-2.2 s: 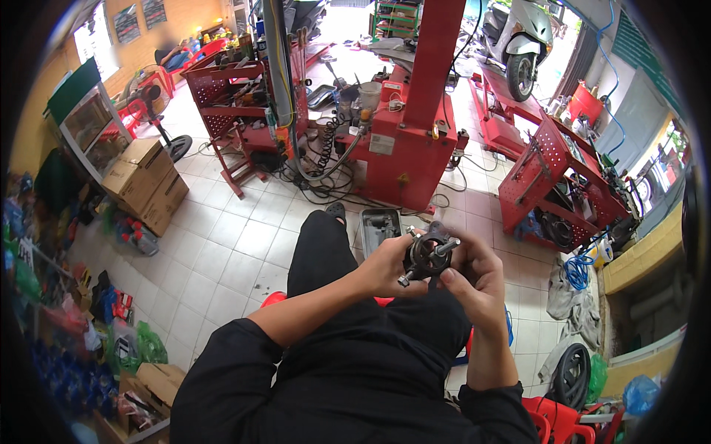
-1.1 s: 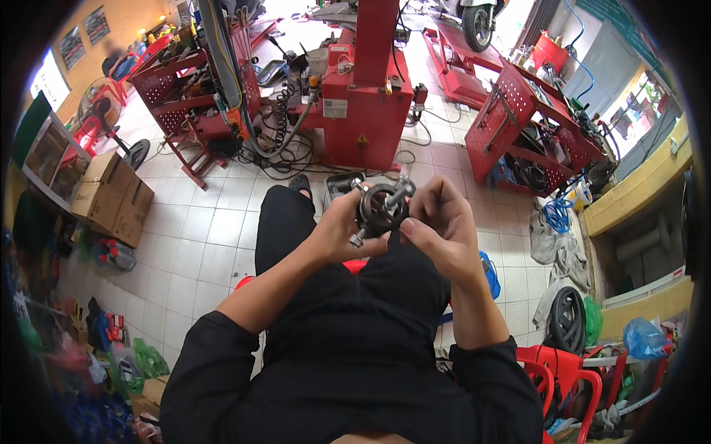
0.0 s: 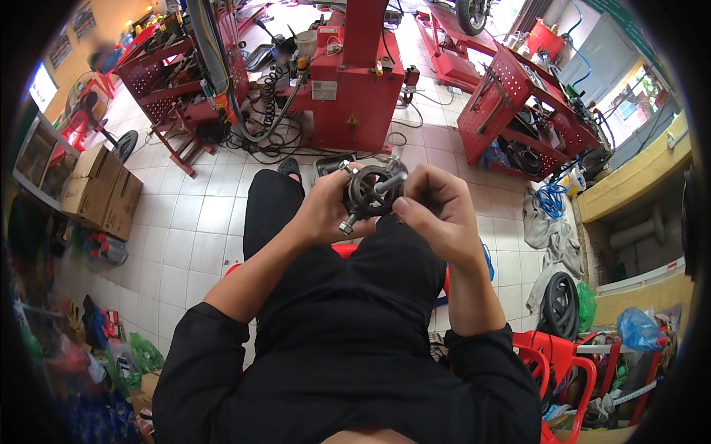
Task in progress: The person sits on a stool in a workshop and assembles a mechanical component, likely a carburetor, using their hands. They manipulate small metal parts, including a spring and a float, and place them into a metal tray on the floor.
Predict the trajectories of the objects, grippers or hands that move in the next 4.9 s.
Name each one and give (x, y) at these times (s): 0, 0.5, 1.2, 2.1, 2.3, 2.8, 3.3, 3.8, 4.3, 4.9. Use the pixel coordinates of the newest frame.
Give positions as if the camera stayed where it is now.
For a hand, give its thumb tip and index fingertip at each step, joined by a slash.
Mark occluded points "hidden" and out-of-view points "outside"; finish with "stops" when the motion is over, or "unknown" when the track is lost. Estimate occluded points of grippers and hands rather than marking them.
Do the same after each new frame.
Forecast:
left hand: (373, 223)/(374, 185) (375, 226)/(376, 185) (364, 215)/(374, 182) (356, 209)/(366, 177) stops
right hand: (392, 208)/(391, 190) (391, 210)/(395, 191) (394, 206)/(402, 192) (398, 204)/(404, 194) (395, 204)/(403, 199) (397, 207)/(399, 190) (393, 201)/(405, 194) (397, 200)/(403, 190) stops

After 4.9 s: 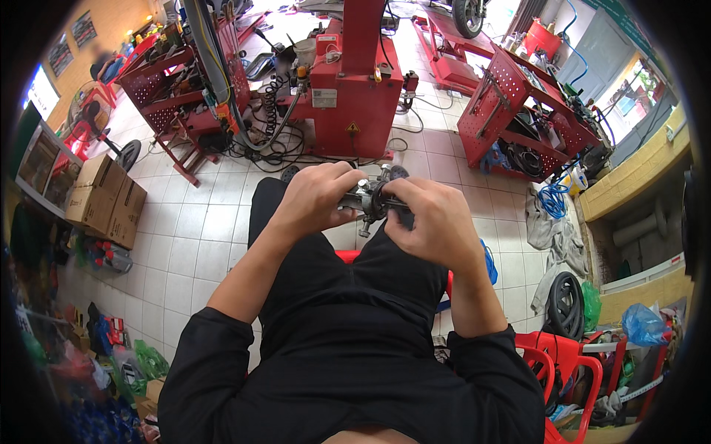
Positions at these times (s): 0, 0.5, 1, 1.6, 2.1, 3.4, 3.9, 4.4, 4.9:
round metal assembly with protruding bolts and central shaft: (371, 199) (371, 198) (371, 197) (369, 199) (368, 195) (355, 169) (354, 163) (356, 172) (356, 183)
left hand: (353, 211)/(362, 180) (351, 212)/(360, 180) (351, 211)/(360, 178) (350, 211)/(360, 180) (342, 205)/(354, 180) (342, 186)/(354, 161) (344, 181)/(350, 159) (346, 188)/(354, 169) (348, 196)/(350, 181)
right hand: (395, 212)/(397, 196) (396, 213)/(394, 194) (397, 213)/(393, 193) (387, 208)/(391, 194) (386, 207)/(391, 198) (374, 174)/(373, 165) (370, 168)/(373, 162) (370, 175)/(373, 173) (367, 183)/(369, 179)

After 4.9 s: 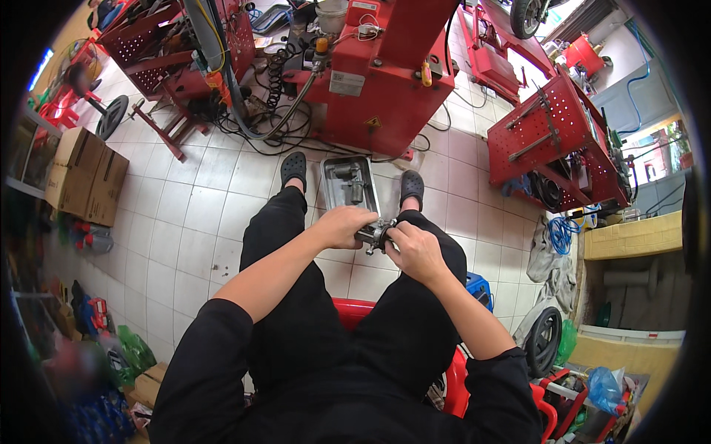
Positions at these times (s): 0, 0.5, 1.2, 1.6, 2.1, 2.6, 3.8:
round metal assembly with protruding bolts and central shaft: (375, 235) (371, 215) (361, 202) (349, 207) (341, 210) (344, 208) (359, 206)
left hand: (361, 241)/(368, 224) (359, 223)/(364, 204) (339, 249)/(339, 240) (368, 246)/(357, 251) (372, 254)/(360, 249) (374, 253)/(364, 249) (306, 109)/(374, 79)
right hand: (390, 242)/(395, 238) (384, 221)/(387, 212) (367, 200)/(371, 196) (353, 204)/(357, 200) (339, 198)/(342, 196) (338, 191)/(334, 188) (407, 148)/(382, 148)

